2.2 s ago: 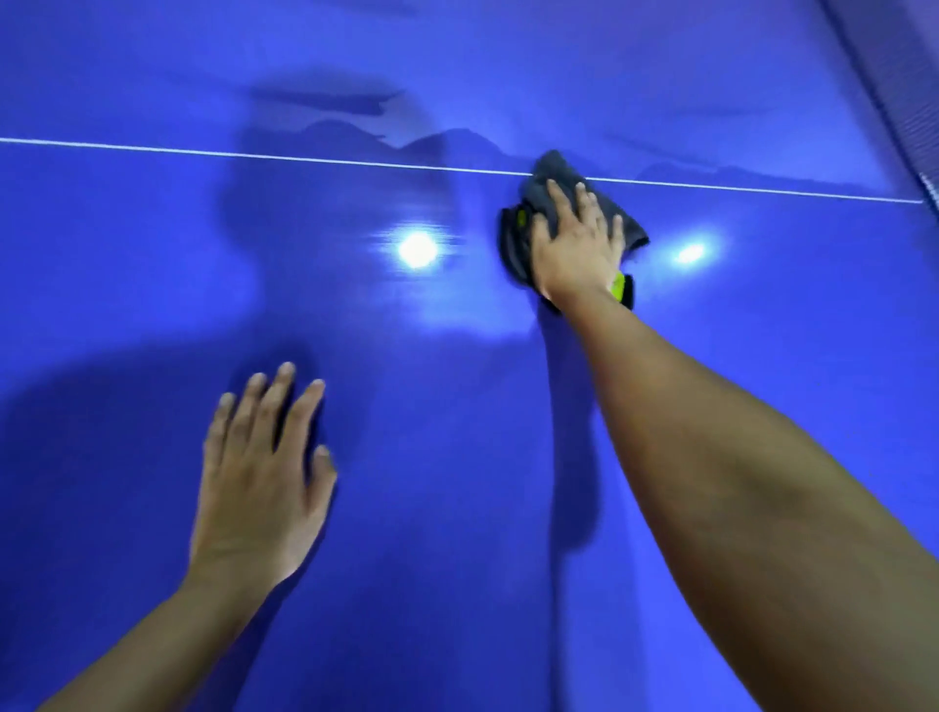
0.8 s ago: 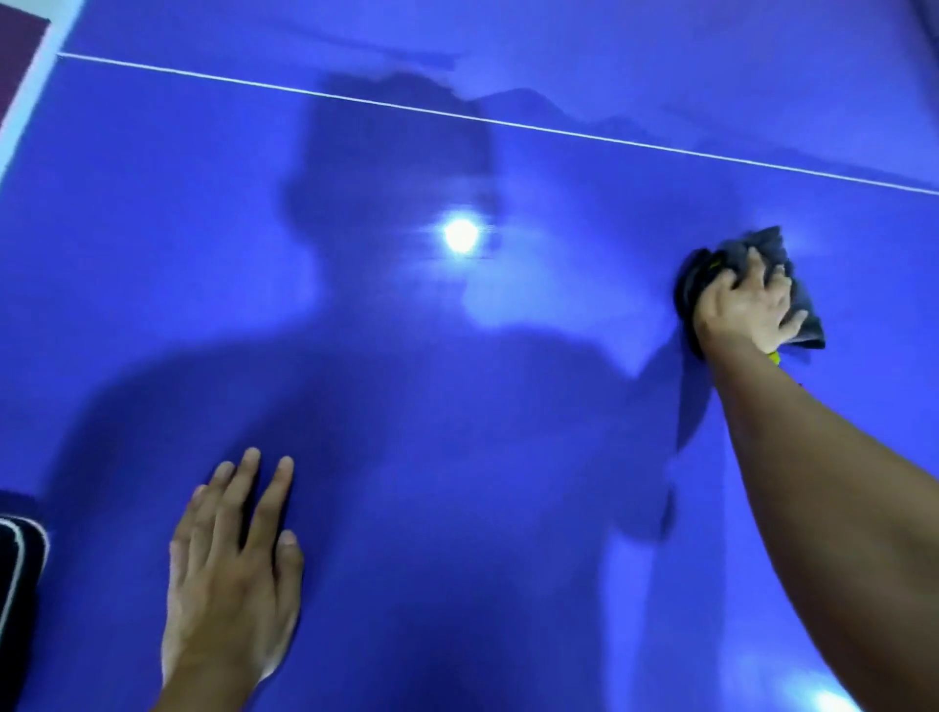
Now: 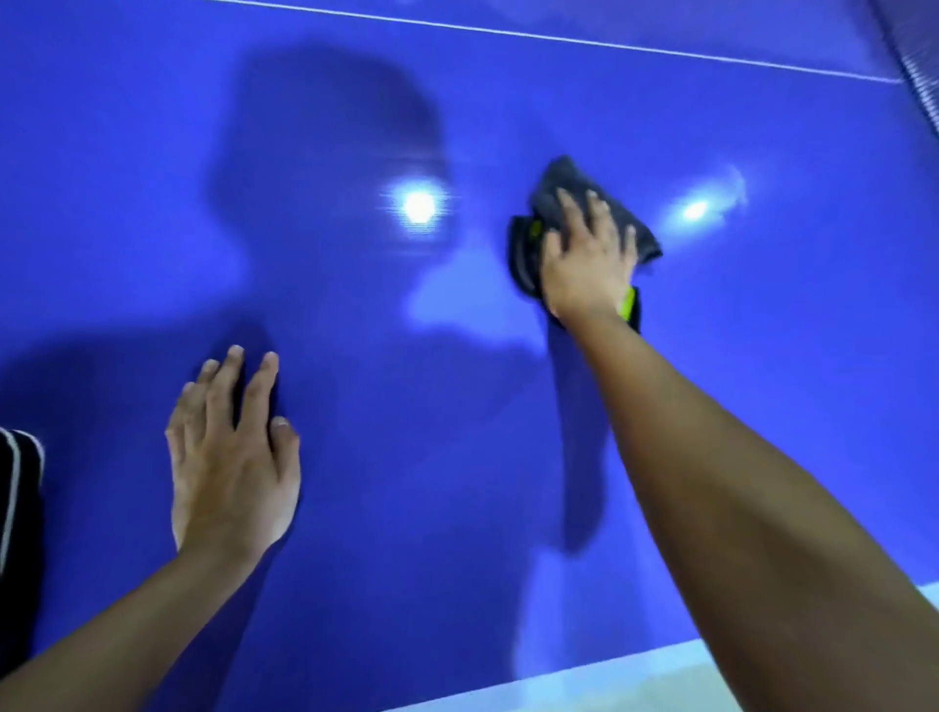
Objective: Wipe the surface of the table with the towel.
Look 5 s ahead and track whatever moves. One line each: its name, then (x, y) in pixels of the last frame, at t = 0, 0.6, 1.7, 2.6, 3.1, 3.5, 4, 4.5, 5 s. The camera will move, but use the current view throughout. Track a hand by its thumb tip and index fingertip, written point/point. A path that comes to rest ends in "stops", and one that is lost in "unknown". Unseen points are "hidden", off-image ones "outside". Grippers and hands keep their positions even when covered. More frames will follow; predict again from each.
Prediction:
dark grey towel: (581, 238) (708, 299) (743, 430) (370, 579) (713, 563) outside (169, 541) (191, 304) outside
left hand: (272, 421)/(255, 365) (264, 416)/(253, 366) outside/(276, 691) outside outside outside outside outside outside
right hand: (554, 237)/(569, 196) (681, 285)/(703, 253) (719, 431)/(740, 388) (322, 612)/(322, 535) (691, 565)/(711, 506) outside/(136, 696) (111, 546)/(139, 471) (145, 318)/(152, 257) outside

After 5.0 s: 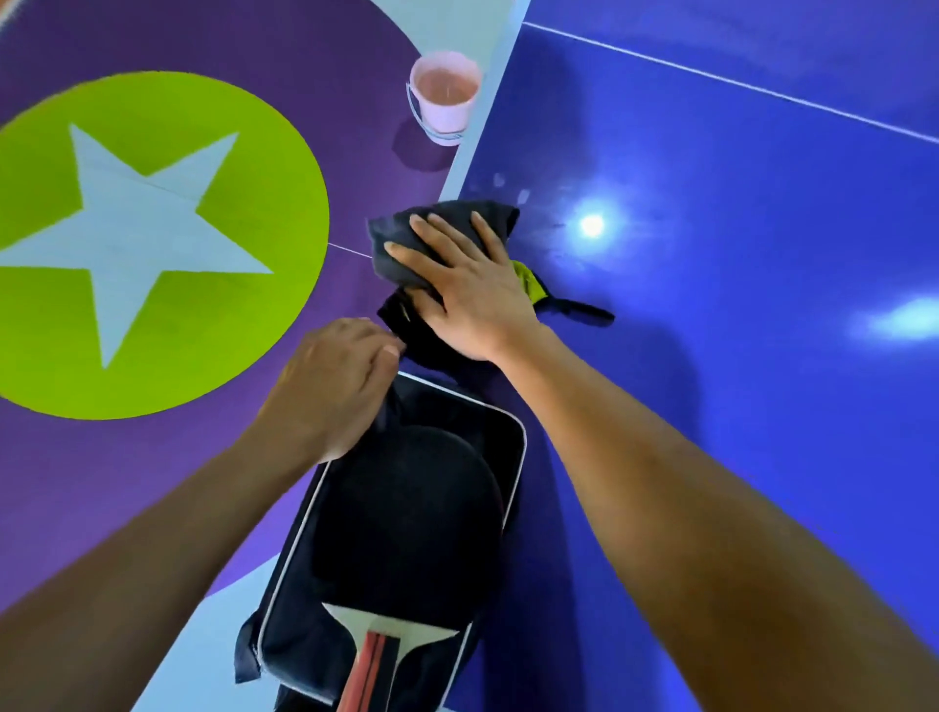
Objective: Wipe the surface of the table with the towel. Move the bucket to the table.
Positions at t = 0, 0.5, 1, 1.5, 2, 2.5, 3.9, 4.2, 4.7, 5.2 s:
dark grey towel: (452, 276) (569, 219) (729, 206) (548, 127) (545, 65) (708, 148) (482, 241) (206, 293) (68, 162) outside
left hand: (393, 346)/(399, 361) (426, 309)/(434, 282) (460, 251)/(463, 201) (465, 246)/(469, 208) (461, 247)/(467, 211) (460, 246)/(467, 212) (171, 318)/(203, 282) outside outside outside
right hand: (418, 292)/(401, 248) (528, 222)/(535, 172) (702, 192)/(739, 162) (525, 126)/(530, 84) (518, 65)/(530, 26) (678, 139)/(710, 112) (506, 285)/(530, 228) (223, 345)/(261, 290) (79, 205)/(112, 158) outside

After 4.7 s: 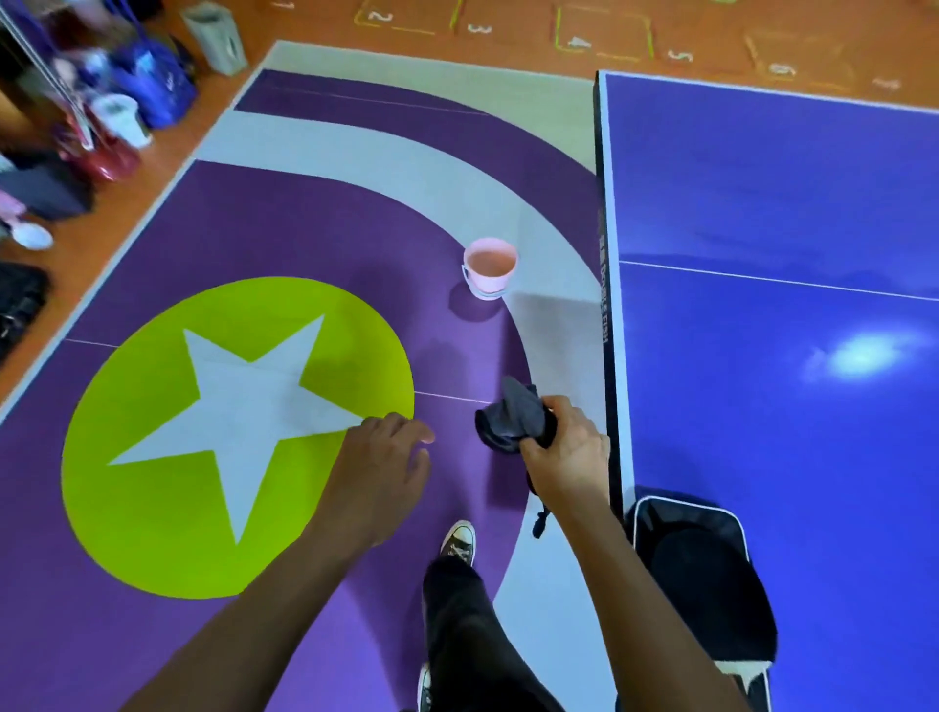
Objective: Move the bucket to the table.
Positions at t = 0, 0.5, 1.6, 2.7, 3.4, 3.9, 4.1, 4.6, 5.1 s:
dark grey towel: (516, 418) (482, 274) (502, 264) (512, 283) (518, 264) (518, 235) (517, 220) (470, 243) (189, 432)
pink bucket with water: (490, 267) (490, 267) (490, 267) (490, 267) (492, 263) (473, 247) (469, 226) (466, 218) (365, 321)
left hand: (420, 447)/(429, 440) (405, 279)/(409, 287) (460, 267)/(466, 263) (472, 297)/(481, 285) (491, 241)/(493, 244) (482, 213)/(482, 218) (475, 195)/(468, 190) (464, 165)/(465, 172) (341, 255)/(354, 268)
right hand: (533, 440)/(538, 412) (493, 288)/(501, 268) (503, 270)/(508, 264) (514, 287)/(518, 282) (518, 269)/(525, 264) (519, 241)/(528, 238) (514, 227)/(528, 225) (447, 246)/(476, 252) (163, 422)/(162, 456)

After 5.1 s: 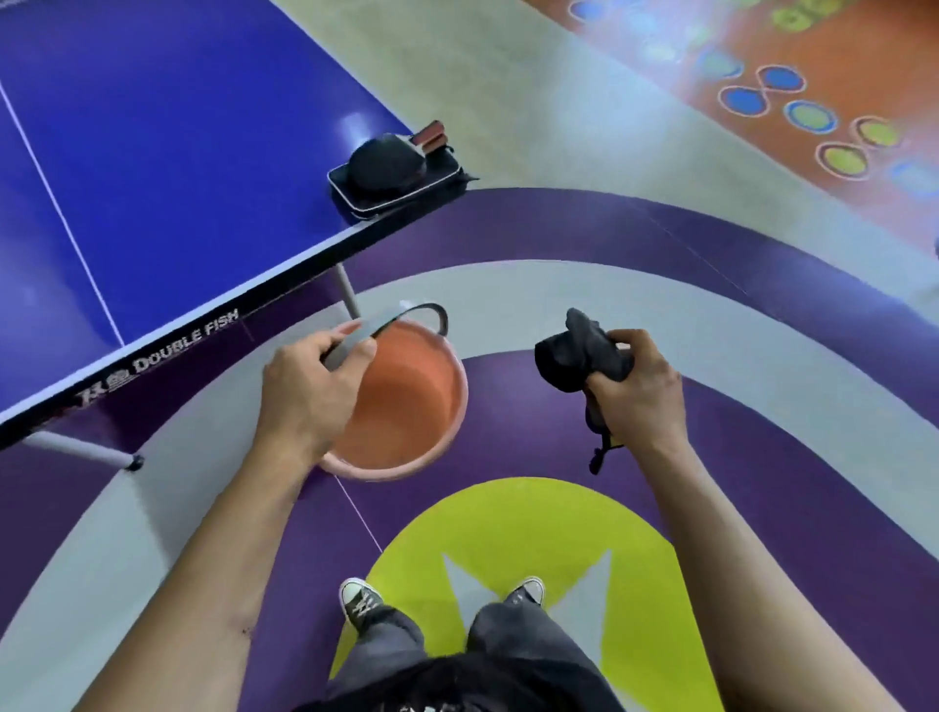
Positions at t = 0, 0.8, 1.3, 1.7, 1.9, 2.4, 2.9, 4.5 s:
dark grey towel: (581, 357) outside outside outside outside outside outside outside
pink bucket with water: (389, 399) (876, 273) outside outside outside outside outside outside
left hand: (368, 338)/(365, 349) (916, 202)/(893, 224) outside outside outside outside outside outside
right hand: (596, 379)/(605, 346) outside outside outside outside outside outside outside

